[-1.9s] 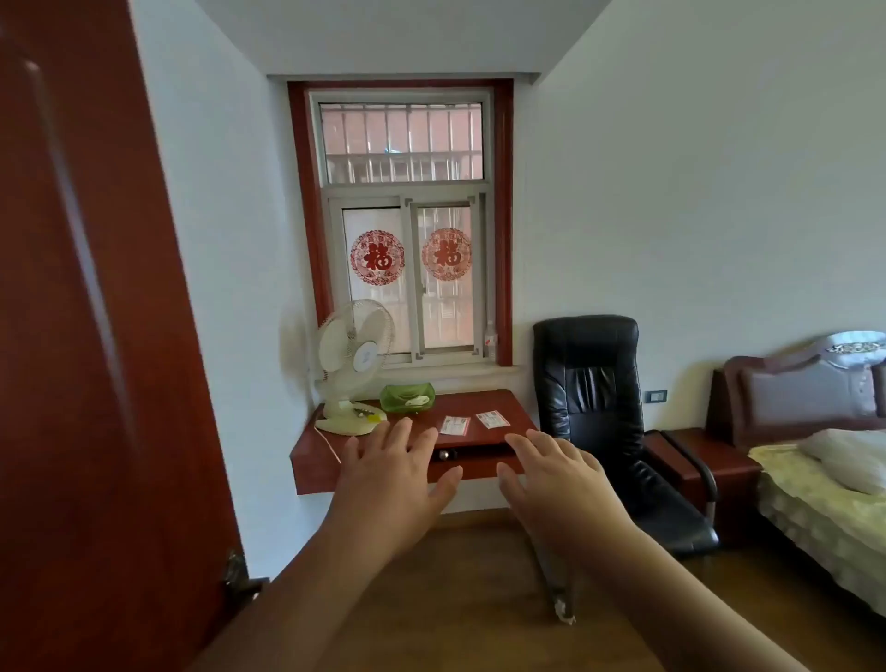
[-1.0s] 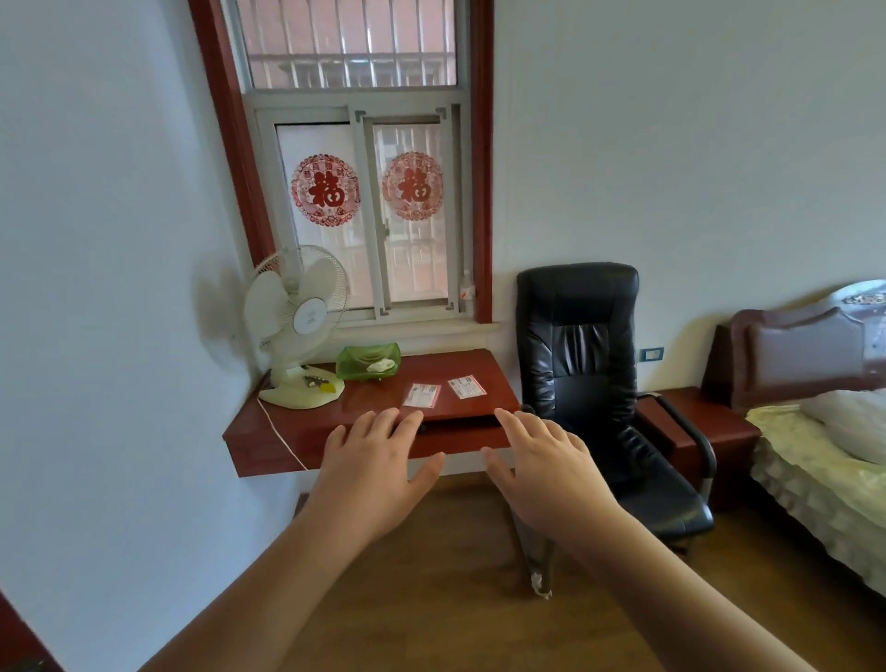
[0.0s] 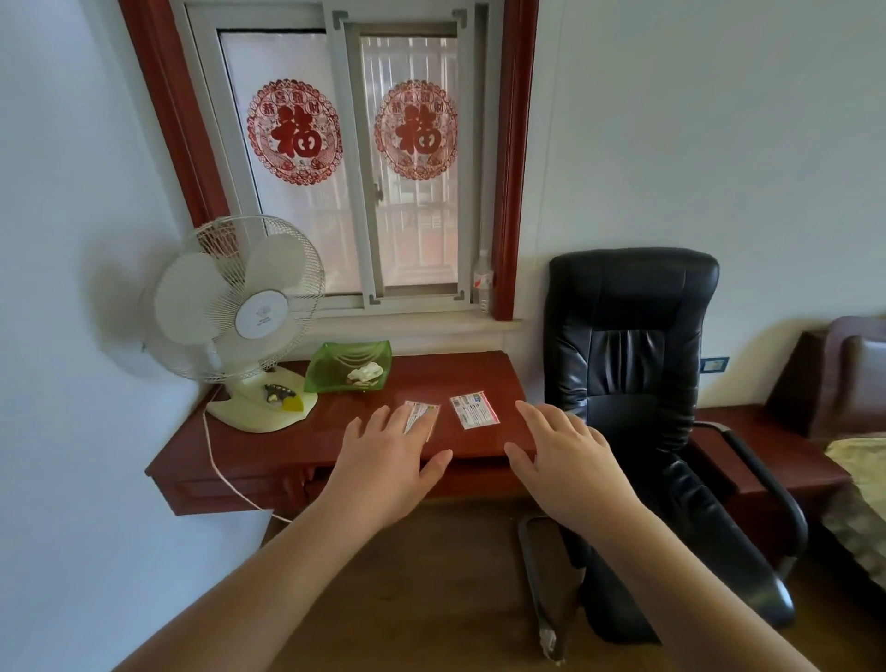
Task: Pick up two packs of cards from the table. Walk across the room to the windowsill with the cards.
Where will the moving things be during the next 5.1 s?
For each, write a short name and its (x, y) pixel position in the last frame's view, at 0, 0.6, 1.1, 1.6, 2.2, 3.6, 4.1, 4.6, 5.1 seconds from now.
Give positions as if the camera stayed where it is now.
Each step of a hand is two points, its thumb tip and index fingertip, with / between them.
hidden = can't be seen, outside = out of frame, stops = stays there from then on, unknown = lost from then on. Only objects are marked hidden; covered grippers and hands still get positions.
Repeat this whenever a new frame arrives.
white and red card pack: (419, 418) (419, 418) (419, 418) (419, 418) (419, 422) (424, 393) (421, 389) (464, 411) (599, 480)
white and red card pack: (473, 410) (473, 410) (473, 410) (473, 410) (472, 410) (480, 388) (484, 396) (528, 434) (678, 543)
left hand: (446, 447)/(431, 400) (445, 398)/(434, 373) (413, 385)/(409, 368) (419, 402)/(415, 391) (420, 422)/(395, 418) (422, 395)/(423, 389) (418, 385)/(425, 384) (458, 406)/(468, 404) (594, 466)/(607, 472)
right hand: (502, 438)/(520, 393) (476, 395)/(485, 368) (459, 387)/(465, 371) (458, 395)/(463, 383) (464, 404)/(495, 398) (483, 381)/(481, 385) (492, 392)/(488, 392) (539, 430)/(537, 429) (692, 537)/(693, 541)

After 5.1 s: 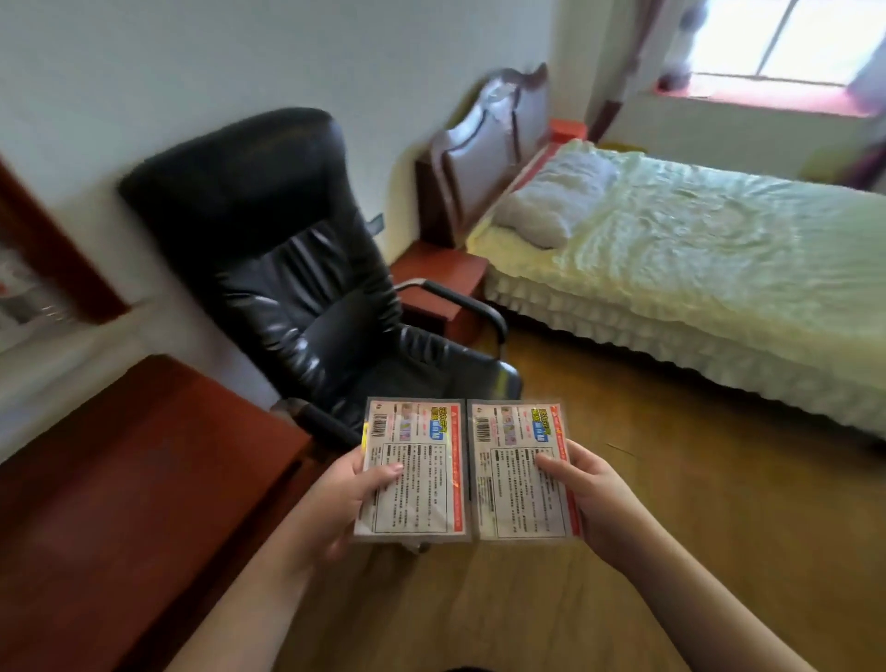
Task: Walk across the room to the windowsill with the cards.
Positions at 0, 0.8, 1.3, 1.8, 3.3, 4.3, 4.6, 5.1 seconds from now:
white and red card pack: (413, 468) (684, 408) (790, 364) outside outside outside outside outside
white and red card pack: (523, 470) (792, 455) outside outside outside outside outside outside
left hand: (401, 466)/(411, 450) (692, 397)/(686, 391) (801, 348)/(798, 349) outside outside outside outside outside
right hand: (533, 458)/(523, 448) (814, 447)/(796, 437) outside outside outside outside outside outside

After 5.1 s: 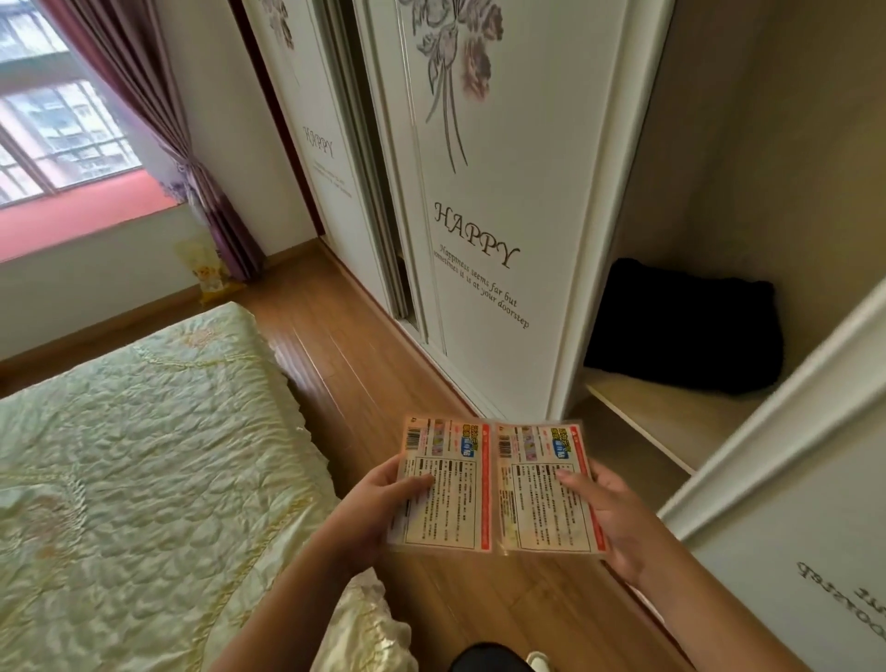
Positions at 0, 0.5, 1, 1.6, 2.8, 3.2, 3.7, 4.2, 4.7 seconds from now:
white and red card pack: (443, 484) (417, 396) (333, 324) (300, 263) (224, 203) (226, 178) (209, 169) (161, 168) (141, 162)
white and red card pack: (548, 488) (499, 392) (400, 316) (351, 251) (274, 192) (268, 173) (248, 165) (196, 154) (174, 153)
left hand: (433, 481)/(440, 465) (411, 389)/(414, 385) (327, 316)/(332, 320) (293, 258)/(296, 263) (217, 201)/(221, 205) (221, 174)/(224, 180) (204, 167)/(206, 168) (157, 165)/(159, 170) (137, 156)/(140, 165)
right hand: (556, 474)/(546, 466) (505, 380)/(497, 378) (405, 304)/(399, 304) (353, 241)/(348, 242) (275, 185)/(272, 188) (269, 167)/(266, 168) (248, 159)/(245, 161) (195, 149)/(193, 151) (173, 147)/(170, 150)

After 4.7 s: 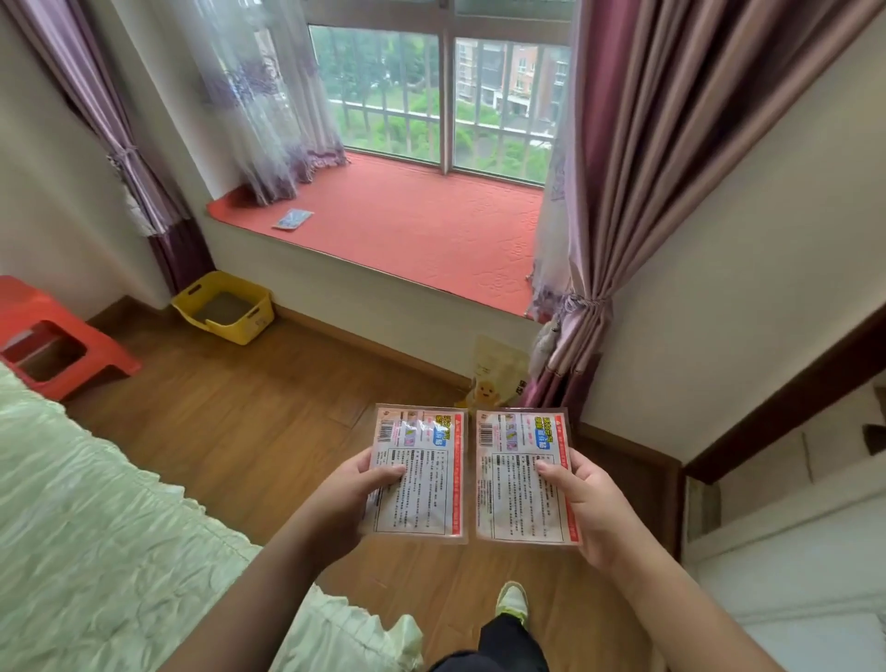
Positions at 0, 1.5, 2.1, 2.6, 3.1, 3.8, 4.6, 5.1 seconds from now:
white and red card pack: (417, 472) (307, 264) (286, 202) (243, 193) (189, 169) (205, 133) (227, 138) (255, 162)
white and red card pack: (526, 477) (369, 242) (340, 193) (295, 182) (237, 154) (244, 133) (252, 143) (269, 169)
left hand: (413, 469)/(417, 457) (298, 263)/(303, 259) (281, 196)/(284, 201) (238, 186)/(239, 192) (182, 164)/(187, 167) (201, 124)/(206, 133) (228, 133)/(237, 136) (262, 157)/(271, 161)
right hand: (536, 461)/(525, 450) (373, 232)/(367, 228) (343, 185)/(337, 183) (296, 172)/(293, 174) (240, 146)/(234, 145) (246, 127)/(242, 127) (258, 141)/(256, 138) (274, 166)/(277, 166)

